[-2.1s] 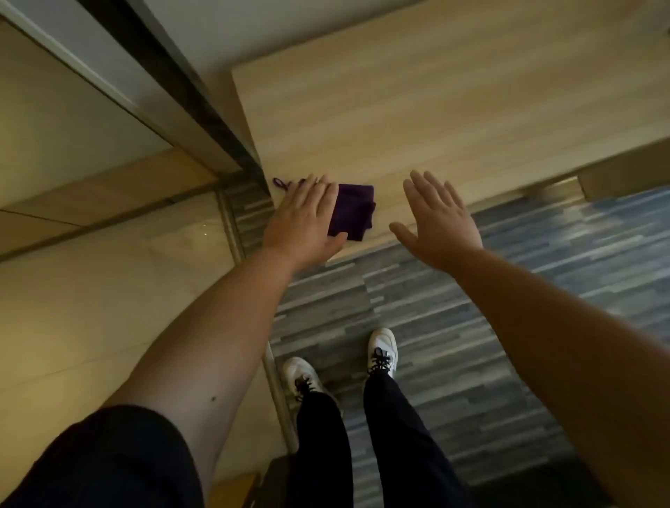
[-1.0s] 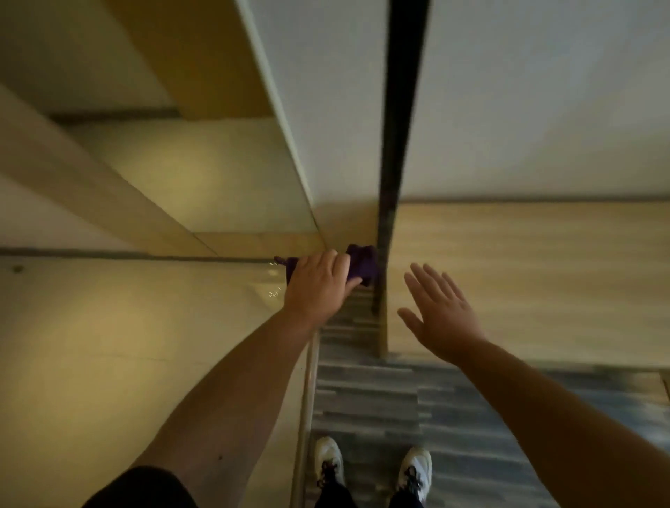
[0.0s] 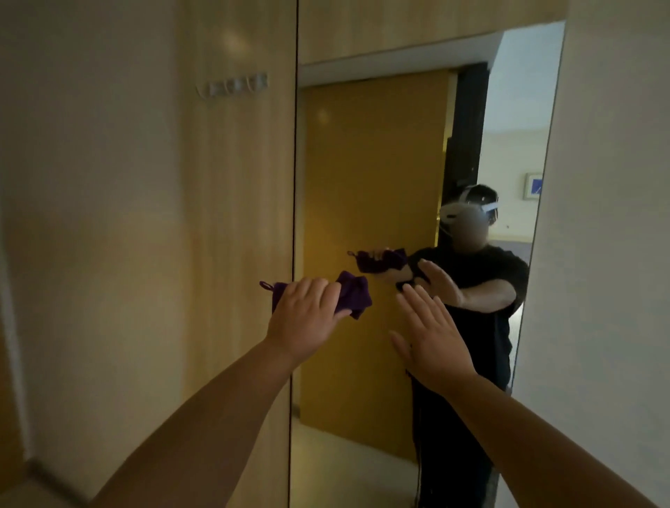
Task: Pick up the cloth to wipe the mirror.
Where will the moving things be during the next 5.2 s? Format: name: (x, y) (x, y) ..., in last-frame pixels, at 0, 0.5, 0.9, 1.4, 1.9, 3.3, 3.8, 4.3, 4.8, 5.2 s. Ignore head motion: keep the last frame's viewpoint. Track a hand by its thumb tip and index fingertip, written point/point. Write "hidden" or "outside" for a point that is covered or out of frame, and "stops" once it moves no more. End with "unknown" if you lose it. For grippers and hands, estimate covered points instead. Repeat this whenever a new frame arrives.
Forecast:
purple cloth: (327, 295) (343, 199) (339, 138) (336, 86) (331, 102) (388, 53) (387, 165) (384, 242) (431, 66) (440, 99)
left hand: (347, 307)/(328, 290) (359, 205)/(342, 191) (352, 139)/(336, 126) (350, 91)/(337, 77) (349, 109)/(342, 75) (406, 57)/(404, 19) (404, 181)/(406, 150) (396, 260)/(404, 232) (449, 68)/(447, 38) (460, 108)/(462, 77)
right hand: (389, 326)/(397, 296) (396, 207)/(403, 184) (392, 154)/(405, 122) (390, 153)/(414, 121) (394, 154)/(415, 121) (446, 150)/(466, 121) (448, 153)/(466, 124) (451, 152)/(468, 123) (488, 154)/(509, 121) (492, 155)/(509, 125)

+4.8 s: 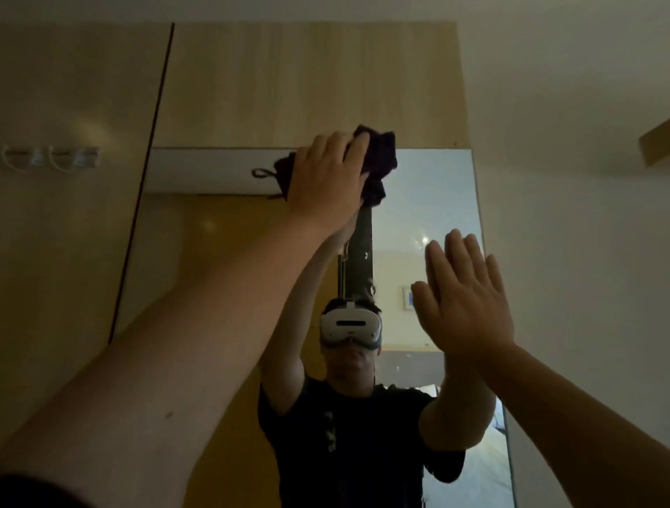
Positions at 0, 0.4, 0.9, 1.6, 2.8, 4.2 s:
purple cloth: (340, 168) (352, 207) (331, 384) (397, 139) (428, 447) (136, 397)
left hand: (362, 172)/(357, 140) (378, 221)/(376, 186) (361, 413)/(367, 368) (424, 145)/(419, 110) (450, 468)/(476, 435) (164, 408)/(165, 367)
right hand: (422, 279)/(436, 241) (426, 281)/(437, 246) (433, 280)/(437, 251) (497, 280)/(504, 249) (514, 300)/(514, 269) (249, 495)/(267, 438)

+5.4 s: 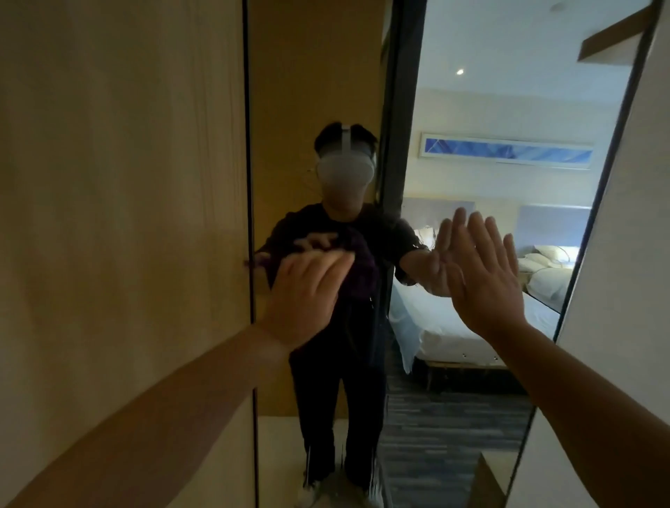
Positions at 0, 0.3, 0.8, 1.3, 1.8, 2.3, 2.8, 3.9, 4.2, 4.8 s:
purple cloth: (325, 270) (382, 125) (365, 310) (378, 330) (444, 148) (410, 355) (461, 242) (461, 357) (514, 232) (550, 231)
left hand: (330, 278)/(345, 250) (395, 148)/(406, 106) (384, 333)/(402, 299) (384, 333)/(405, 313) (463, 172)/(476, 129) (423, 370)/(441, 348) (467, 247)/(488, 222) (477, 368)/(488, 353) (519, 240)/(541, 213) (567, 246)/(584, 215)
right hand: (449, 262)/(461, 220) (461, 261)/(483, 221) (462, 259)/(483, 220) (476, 256)/(494, 217) (500, 255)/(517, 217) (505, 254)/(518, 218) (548, 251)/(557, 216) (551, 255)/(563, 217) (598, 251)/(626, 217) (591, 253)/(618, 220)

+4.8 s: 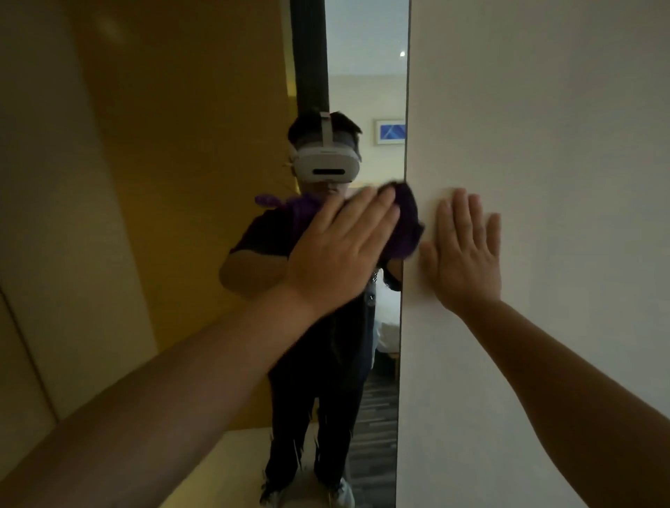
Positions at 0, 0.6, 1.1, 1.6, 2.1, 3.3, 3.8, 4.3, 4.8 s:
purple cloth: (356, 223) (346, 390) (137, 369) (38, 421) (64, 459) (135, 429) outside (152, 436) (227, 485)
left hand: (377, 239)/(389, 201) (365, 405)/(381, 382) (151, 369)/(179, 342) (47, 418)/(73, 389) (81, 465)/(86, 424) (163, 438)/(158, 417) outside (165, 444)/(167, 425) (244, 496)/(253, 473)
right hand: (427, 241)/(449, 200) (421, 245)/(446, 204) (273, 365)/(283, 311) (187, 427)/(192, 373) (206, 428)/(211, 391) (221, 443)/(238, 400) (258, 457)/(278, 422) (281, 454)/(299, 421) (287, 455)/(300, 419)

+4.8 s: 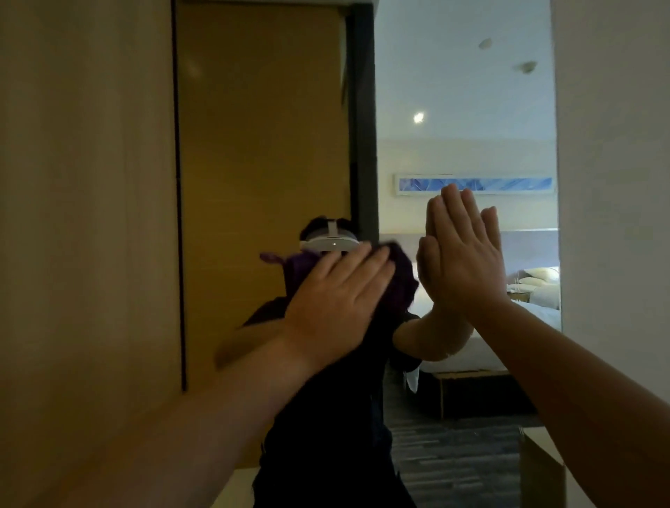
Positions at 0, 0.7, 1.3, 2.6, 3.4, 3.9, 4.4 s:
purple cloth: (351, 281) (365, 234) (405, 192) (477, 176) (503, 196) (525, 281) (521, 454)
left hand: (373, 296)/(386, 260) (374, 242)/(390, 206) (432, 213)/(438, 173) (506, 196)/(508, 153) (518, 208)/(532, 171) (552, 300)/(569, 261) (547, 469)/(560, 445)
right hand: (430, 234)/(440, 197) (489, 235)/(505, 201) (493, 239)/(504, 203) (567, 272)/(586, 238) (572, 275)/(591, 242) (563, 284)/(585, 247) (579, 286)/(593, 253)

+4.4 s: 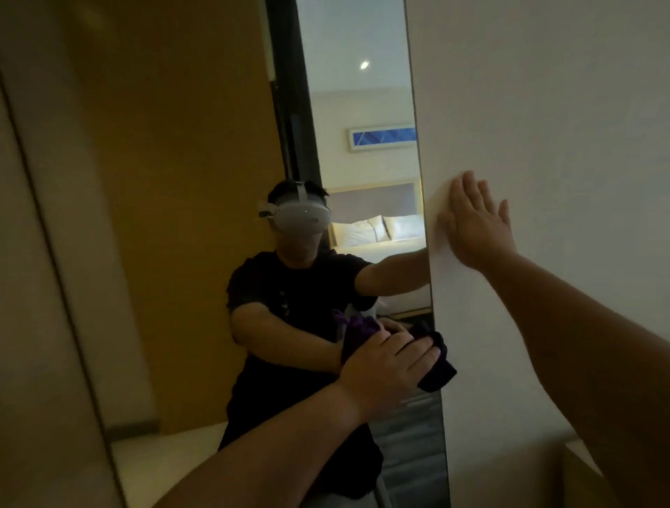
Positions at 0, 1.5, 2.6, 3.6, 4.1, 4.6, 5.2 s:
purple cloth: (398, 356) (142, 308) (191, 261) (263, 463) (282, 266) (316, 435) (355, 231)
left hand: (415, 364)/(429, 344) (165, 313)/(168, 282) (197, 269)/(214, 238) (280, 468)/(296, 449) (297, 275)/(300, 241) (329, 448)/(345, 420) (357, 246)/(366, 215)
right hand: (446, 210)/(460, 179) (231, 378)/(235, 336) (312, 341)/(320, 297) (332, 334)/(329, 295) (377, 326)/(378, 290) (377, 325)/(378, 289) (450, 295)/(463, 261)

